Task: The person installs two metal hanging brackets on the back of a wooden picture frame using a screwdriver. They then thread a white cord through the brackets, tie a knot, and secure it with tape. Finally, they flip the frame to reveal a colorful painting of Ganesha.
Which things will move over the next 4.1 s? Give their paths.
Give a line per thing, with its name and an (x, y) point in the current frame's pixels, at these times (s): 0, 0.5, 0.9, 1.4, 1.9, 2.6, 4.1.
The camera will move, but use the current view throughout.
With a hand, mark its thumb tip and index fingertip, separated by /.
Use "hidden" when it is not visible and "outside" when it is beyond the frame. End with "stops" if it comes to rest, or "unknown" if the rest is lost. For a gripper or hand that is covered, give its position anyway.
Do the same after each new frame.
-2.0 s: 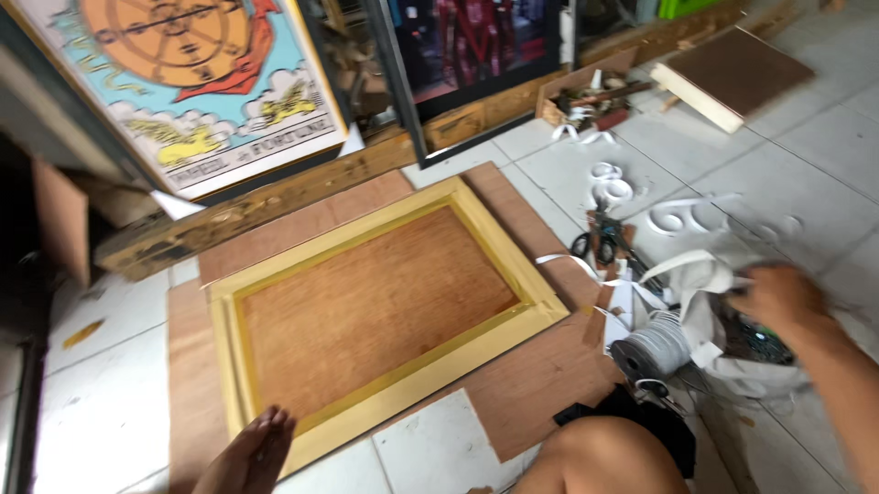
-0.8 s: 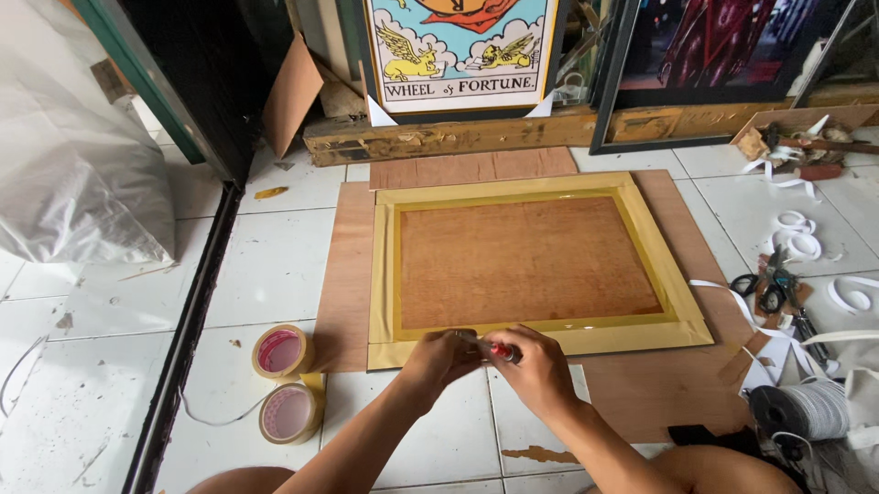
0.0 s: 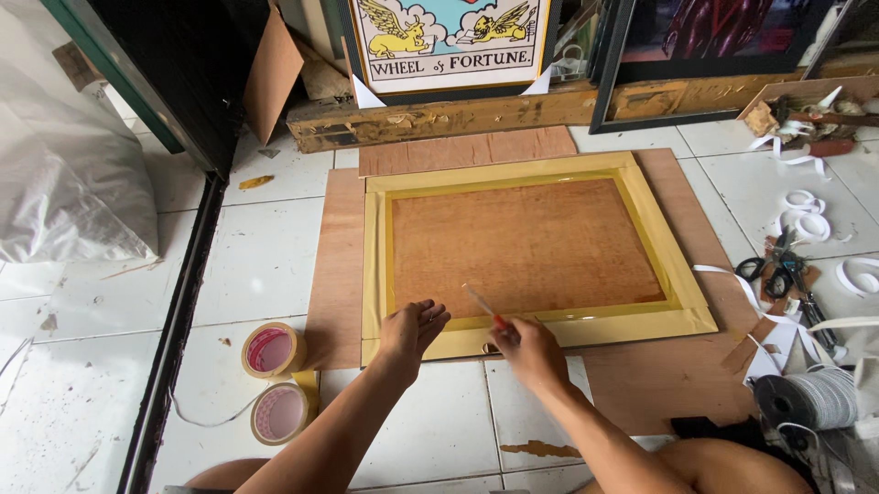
red and gray screwdriver: (499, 322) (508, 338) (531, 337) (537, 354) (550, 383) (545, 370) (519, 354)
left hand: (423, 307)/(431, 304) (488, 336)/(504, 335) (507, 342)/(506, 352) (505, 351)/(506, 358) (496, 328)/(505, 329) (513, 352)/(513, 351) (508, 351)/(512, 351)
right hand: (493, 336)/(499, 331) (495, 345)/(502, 341) (511, 357)/(518, 366) (534, 382)/(535, 361) (565, 414)/(557, 376) (571, 392)/(552, 366) (542, 358)/(525, 352)

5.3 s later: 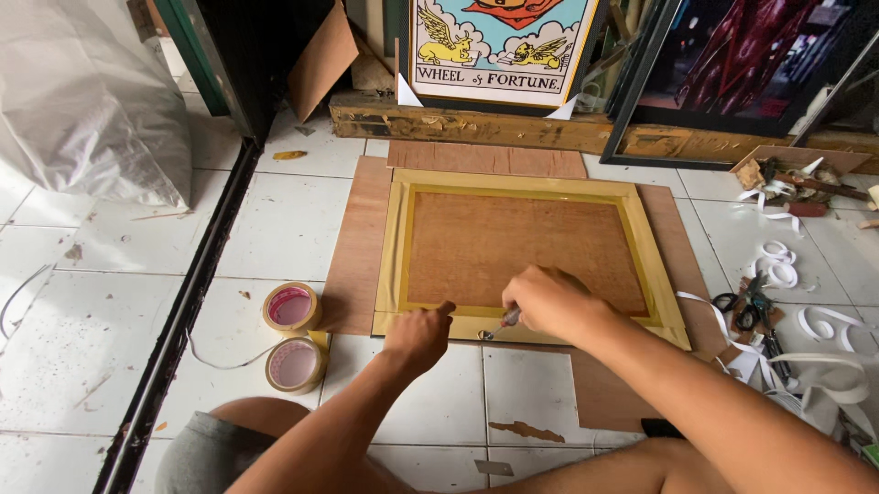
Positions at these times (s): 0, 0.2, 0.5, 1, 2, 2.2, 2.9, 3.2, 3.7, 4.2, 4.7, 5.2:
left hand: (455, 318)/(455, 313) (479, 323)/(479, 320) (476, 347)/(481, 334) (478, 341)/(484, 334) (477, 341)/(482, 336) (476, 340)/(482, 334) (478, 341)/(480, 333) (476, 340)/(481, 334) (477, 338)/(479, 334) (468, 341)/(478, 334) stops
right hand: (524, 316)/(503, 303) (494, 294)/(512, 309) (514, 315)/(521, 320) (507, 310)/(529, 321) (518, 308)/(524, 320) (509, 304)/(523, 308) (519, 303)/(516, 295) (515, 307)/(522, 314) (503, 309)/(515, 276) (520, 304)/(500, 314) (510, 313)/(502, 314) (499, 296)/(524, 309)

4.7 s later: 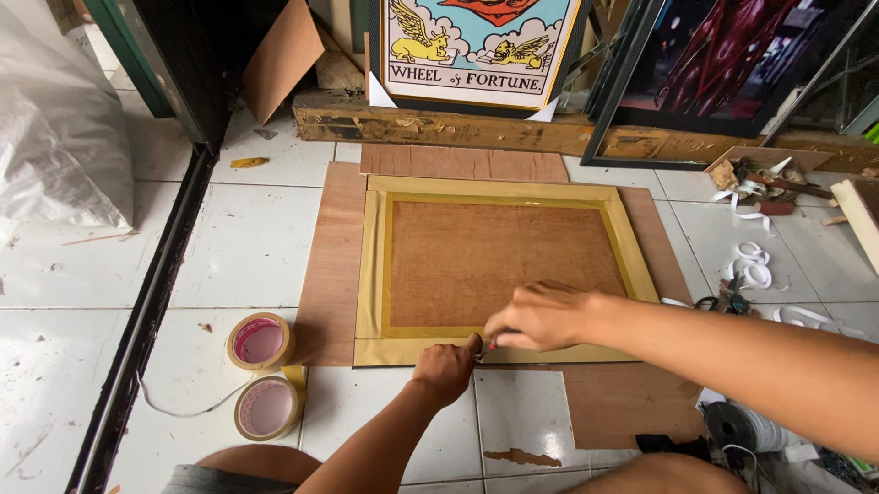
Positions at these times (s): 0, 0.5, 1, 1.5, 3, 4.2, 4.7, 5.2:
red and gray screwdriver: (493, 343) (501, 338) (502, 340) (512, 338) (503, 350) (551, 445) stops
left hand: (458, 362)/(468, 351) (457, 363)/(466, 355) (466, 360)/(464, 353) (464, 365)/(465, 353) (461, 366)/(466, 356) (354, 314)/(356, 316) (340, 367)/(337, 344) (327, 314)/(330, 310)
right hand: (506, 337)/(497, 338) (494, 319)/(522, 333) (500, 332)/(523, 333) (507, 346)/(494, 307) (517, 342)/(514, 353) (574, 402)/(564, 399) (644, 316)/(656, 332) (686, 305)/(656, 331)

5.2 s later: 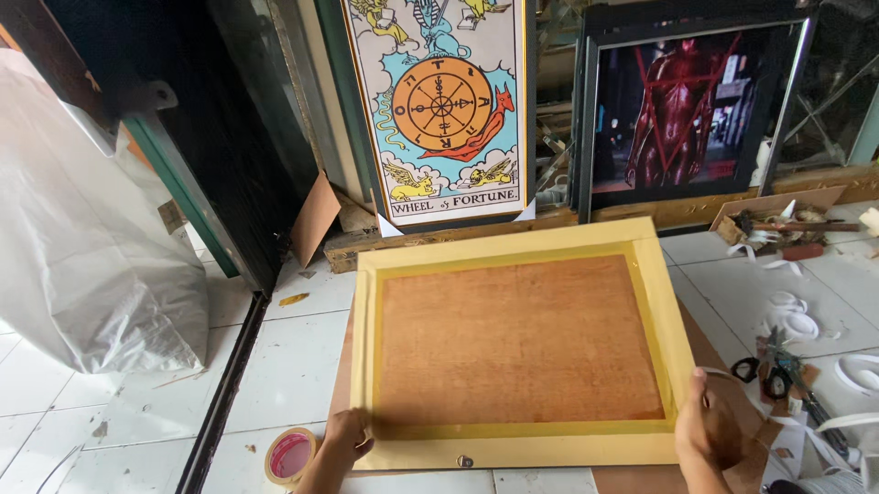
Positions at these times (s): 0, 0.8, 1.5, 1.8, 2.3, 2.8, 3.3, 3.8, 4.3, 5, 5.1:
wooden picture frame with taped back: (515, 343) (510, 339) (482, 134) (520, 258) (505, 362) (468, 360) stops
small metal hanging bracket: hidden hidden hidden hidden hidden hidden hidden (571, 407) (521, 447) (527, 451) (527, 451)
left hand: (358, 424)/(360, 419) (332, 402)/(338, 386) (301, 433)/(297, 406) (272, 433)/(263, 408) (316, 384)/(321, 359) (403, 381)/(422, 394) (424, 393)/(489, 405) (455, 425)/(462, 427) (449, 417)/(461, 423) (432, 415)/(441, 411) (436, 406)/(440, 412)
right hand: (699, 367)/(686, 400) (458, 286)/(474, 189) (671, 149)/(678, 119) (636, 348)/(627, 336) (558, 424)/(549, 418) (503, 433)/(485, 469) (458, 455)/(455, 435) (574, 409)/(565, 406) (522, 443)/(523, 444) outside/(550, 493) outside

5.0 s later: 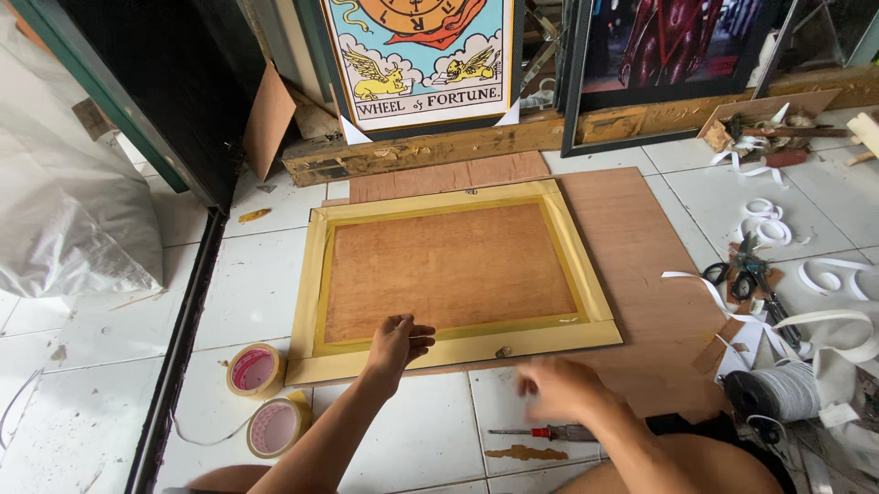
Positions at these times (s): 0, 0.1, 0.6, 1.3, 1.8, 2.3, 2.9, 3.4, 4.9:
red and gray screwdriver: (545, 432) (544, 442) (595, 401) (561, 397) (557, 403) (517, 374) (498, 365) (493, 362) (512, 326)
left hand: (410, 324)/(419, 320) (414, 315)/(419, 321) (479, 324)/(484, 330) (520, 344)/(530, 341) (513, 367)/(523, 371) (524, 359)/(522, 359) (519, 358)/(519, 357) (520, 360)/(521, 357) (484, 404)/(485, 356)
right hand: (532, 409)/(526, 391) (556, 470)/(544, 430) (596, 399)/(600, 371) (579, 412)/(573, 380) (592, 423)/(582, 399) (568, 389)/(550, 372) (552, 371)/(536, 361) (548, 362)/(530, 358) (545, 310)/(535, 323)

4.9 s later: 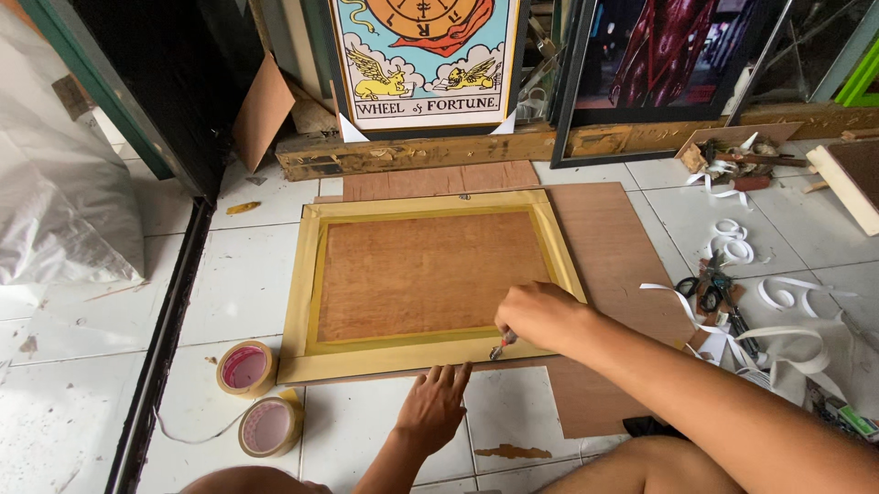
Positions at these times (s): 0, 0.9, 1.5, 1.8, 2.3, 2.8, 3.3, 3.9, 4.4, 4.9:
left hand: (466, 408)/(469, 362) (480, 405)/(501, 364) (471, 402)/(495, 360) (473, 401)/(494, 359) (482, 401)/(493, 359) (483, 405)/(494, 361) (482, 405)/(498, 362) (490, 410)/(492, 358) (490, 410)/(490, 359) (483, 405)/(490, 360)
right hand: (531, 321)/(521, 333) (526, 327)/(506, 343) (508, 332)/(510, 315) (507, 323)/(521, 321) (513, 327)/(495, 325) (510, 323)/(522, 326) (504, 317)/(527, 324) (533, 335)/(507, 322) (510, 331)/(515, 334) (508, 310)/(530, 324)

